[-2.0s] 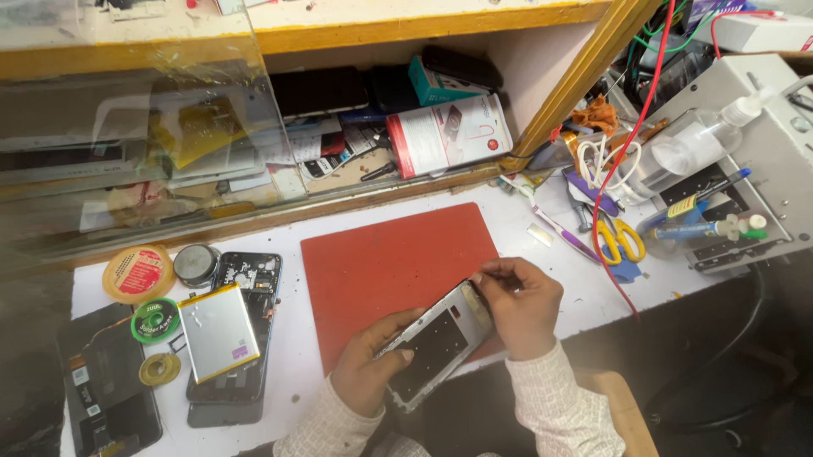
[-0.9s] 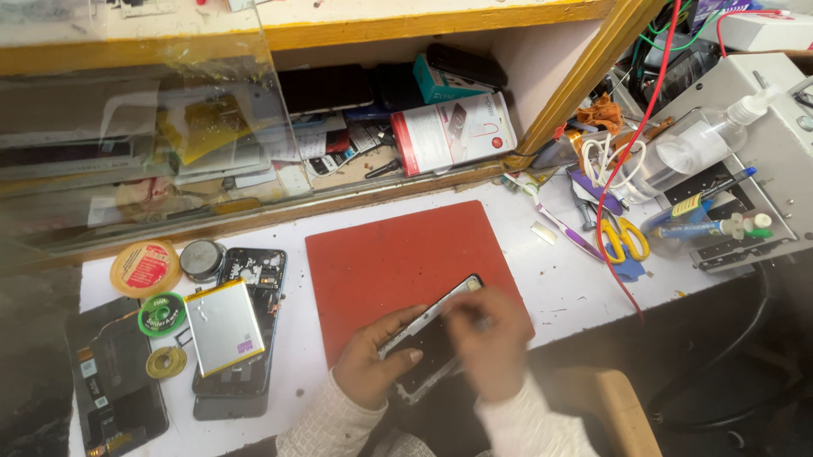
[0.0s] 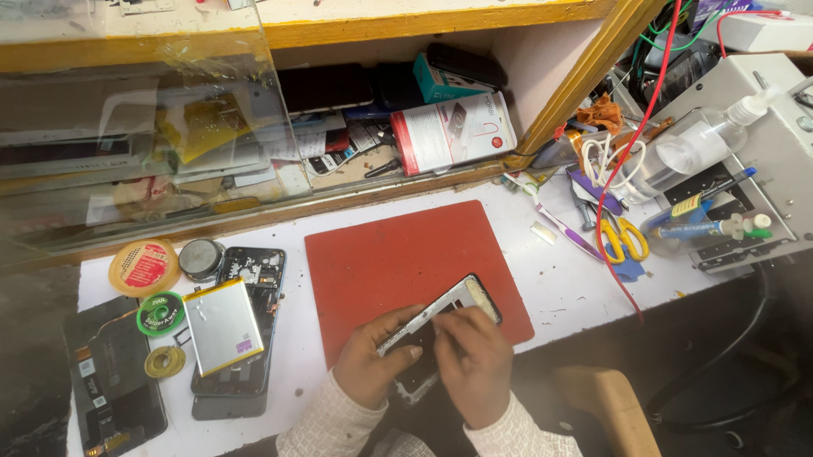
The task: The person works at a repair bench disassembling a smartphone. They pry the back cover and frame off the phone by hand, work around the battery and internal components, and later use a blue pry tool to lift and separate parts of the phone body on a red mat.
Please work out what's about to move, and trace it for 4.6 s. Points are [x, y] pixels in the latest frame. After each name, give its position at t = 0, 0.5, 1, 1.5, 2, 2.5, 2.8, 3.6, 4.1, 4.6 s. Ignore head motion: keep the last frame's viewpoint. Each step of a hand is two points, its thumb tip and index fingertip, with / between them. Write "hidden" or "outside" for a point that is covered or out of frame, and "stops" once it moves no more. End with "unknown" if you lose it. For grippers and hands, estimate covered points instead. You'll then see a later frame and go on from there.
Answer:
right hand: [443, 329]/[439, 316] [439, 335]/[434, 319] [439, 334]/[432, 319] [438, 333]/[431, 318] [441, 327]/[438, 312] [441, 327]/[437, 313] [438, 329]/[434, 316] [423, 338]/[416, 323] [469, 283]/[467, 274] [474, 283]/[469, 275]

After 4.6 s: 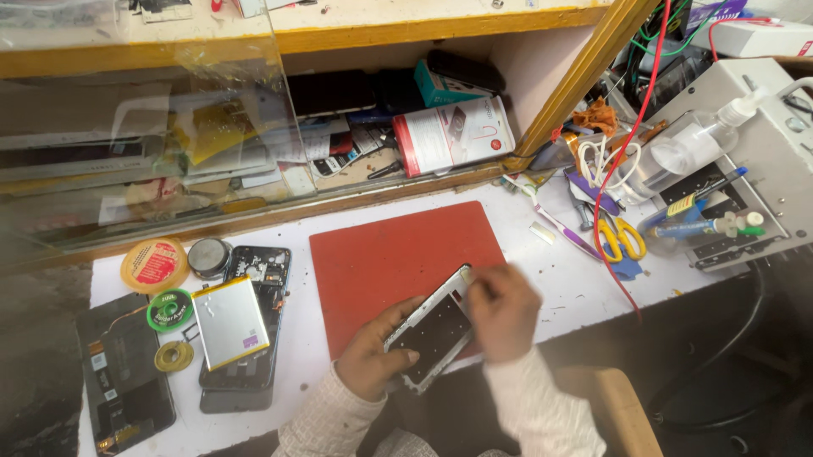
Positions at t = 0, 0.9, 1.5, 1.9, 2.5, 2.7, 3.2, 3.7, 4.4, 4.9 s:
silver and black smartphone frame: [436, 330] [432, 328] [439, 318] [425, 317] [459, 339] [543, 321] [660, 324] [517, 307] [424, 270] [419, 263]
left hand: [409, 359]/[426, 304] [406, 356]/[422, 301] [396, 307]/[421, 297] [395, 315]/[408, 294] [401, 335]/[424, 316] [367, 281]/[328, 243] [408, 258]/[364, 227] [420, 241]/[450, 237] [375, 198]/[423, 188] [373, 209]/[418, 195]
right hand: [475, 286]/[470, 277] [459, 294]/[454, 283] [411, 336]/[406, 322] [438, 287]/[441, 285] [513, 311]/[509, 300] [611, 311]/[613, 296] [736, 332]/[749, 327] [559, 269]/[555, 259] [432, 205]/[432, 199] [432, 214]/[434, 200]

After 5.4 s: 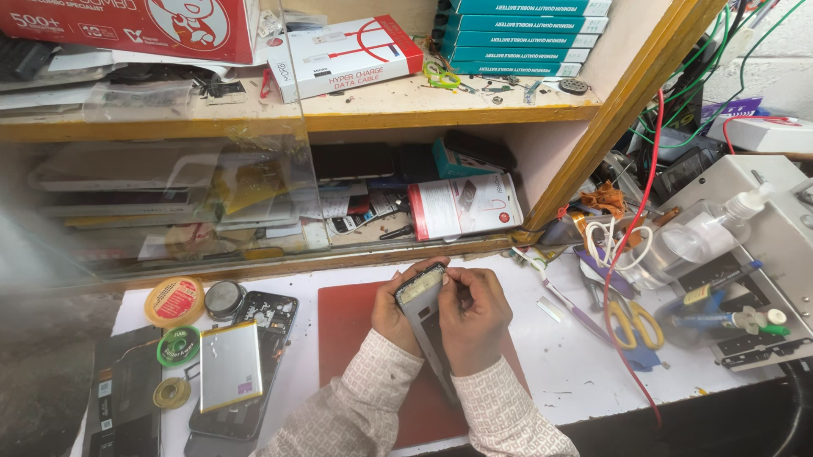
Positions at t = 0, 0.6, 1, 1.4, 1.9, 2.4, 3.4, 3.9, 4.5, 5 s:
right hand: [448, 277]/[451, 272] [438, 285]/[441, 277] [435, 289]/[438, 280] [446, 279]/[449, 274] [440, 282]/[443, 277] [444, 276]/[446, 274] [426, 292]/[430, 285] [415, 300]/[420, 291] [420, 296]/[424, 286] [425, 288]/[429, 282]

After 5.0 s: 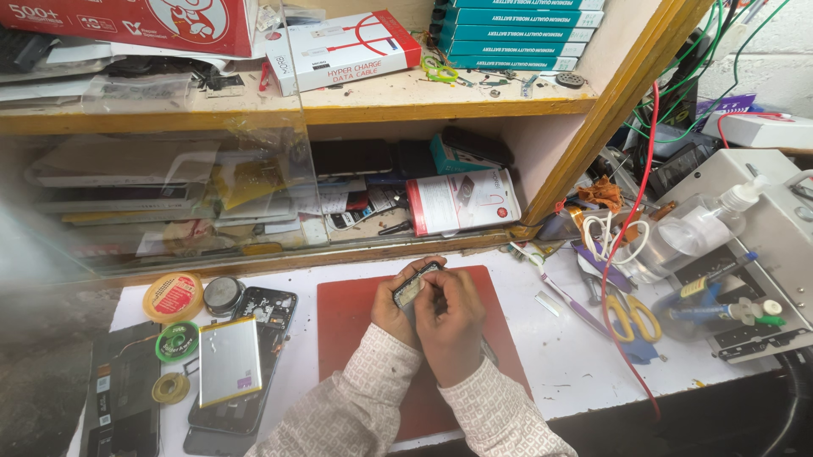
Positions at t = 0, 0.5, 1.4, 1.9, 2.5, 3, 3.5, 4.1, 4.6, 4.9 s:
silver and black smartphone frame: [431, 321] [430, 324] [431, 322] [441, 342] [463, 332] [456, 331] stops
left hand: [402, 275]/[435, 261] [400, 276]/[434, 260] [400, 276]/[435, 260] [383, 251]/[448, 264] [434, 278]/[432, 264] [428, 277]/[425, 272] [424, 283]/[416, 285] [421, 282]/[414, 285] [420, 282]/[413, 286] [416, 277]/[411, 279]
right hand: [424, 286]/[427, 280] [433, 279]/[435, 274] [423, 286]/[426, 277] [474, 307]/[472, 304] [484, 314]/[484, 311] [471, 322]/[474, 313] stops

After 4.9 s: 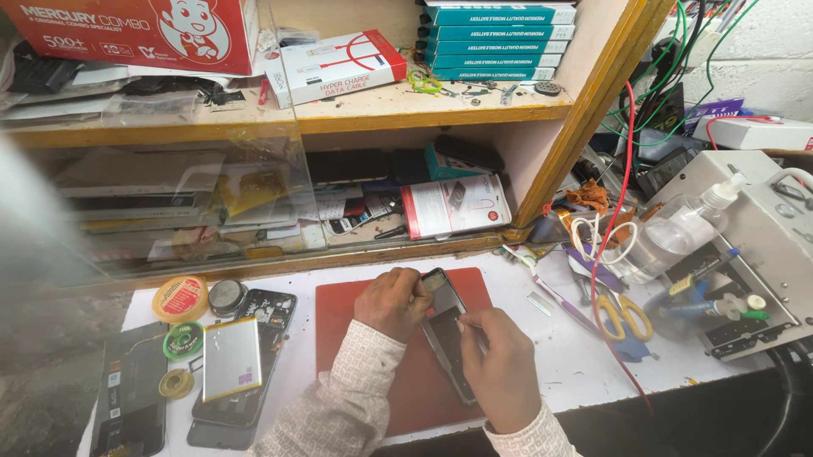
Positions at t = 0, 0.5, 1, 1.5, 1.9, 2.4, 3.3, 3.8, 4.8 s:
silver and black smartphone frame: [452, 335] [453, 335] [450, 336] [448, 335] [448, 334] [450, 334] [441, 330] [440, 325] [434, 327]
left hand: [418, 284]/[413, 286] [423, 281]/[416, 272] [422, 281]/[417, 277] [416, 279]/[412, 280] [416, 276]/[410, 276] [413, 276]/[407, 273] [369, 254]/[425, 256] [383, 267]/[436, 257] [390, 267]/[435, 264]
right hand: [466, 327]/[469, 319] [472, 318]/[472, 316] [462, 324]/[462, 317] [461, 323]/[460, 315] [462, 320]/[463, 313] [465, 318]/[465, 316] [461, 307]/[460, 302] [438, 283]/[441, 278] [433, 282]/[436, 277]

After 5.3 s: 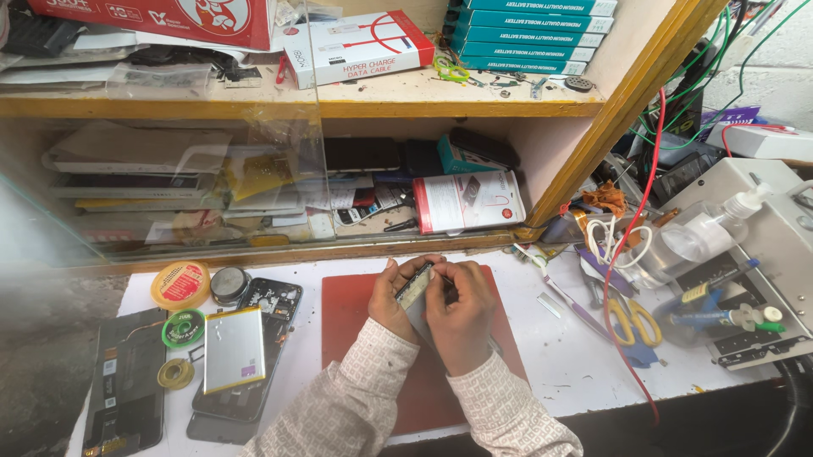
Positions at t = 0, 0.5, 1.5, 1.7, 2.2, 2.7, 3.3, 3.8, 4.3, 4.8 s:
right hand: [435, 275]/[436, 270] [429, 279]/[433, 274] [419, 291]/[422, 284] [418, 289]/[423, 283] [419, 287]/[423, 281] [415, 295]/[417, 286] [407, 300]/[407, 291] [408, 301]/[409, 294] [413, 295]/[415, 288] [409, 302]/[411, 295]

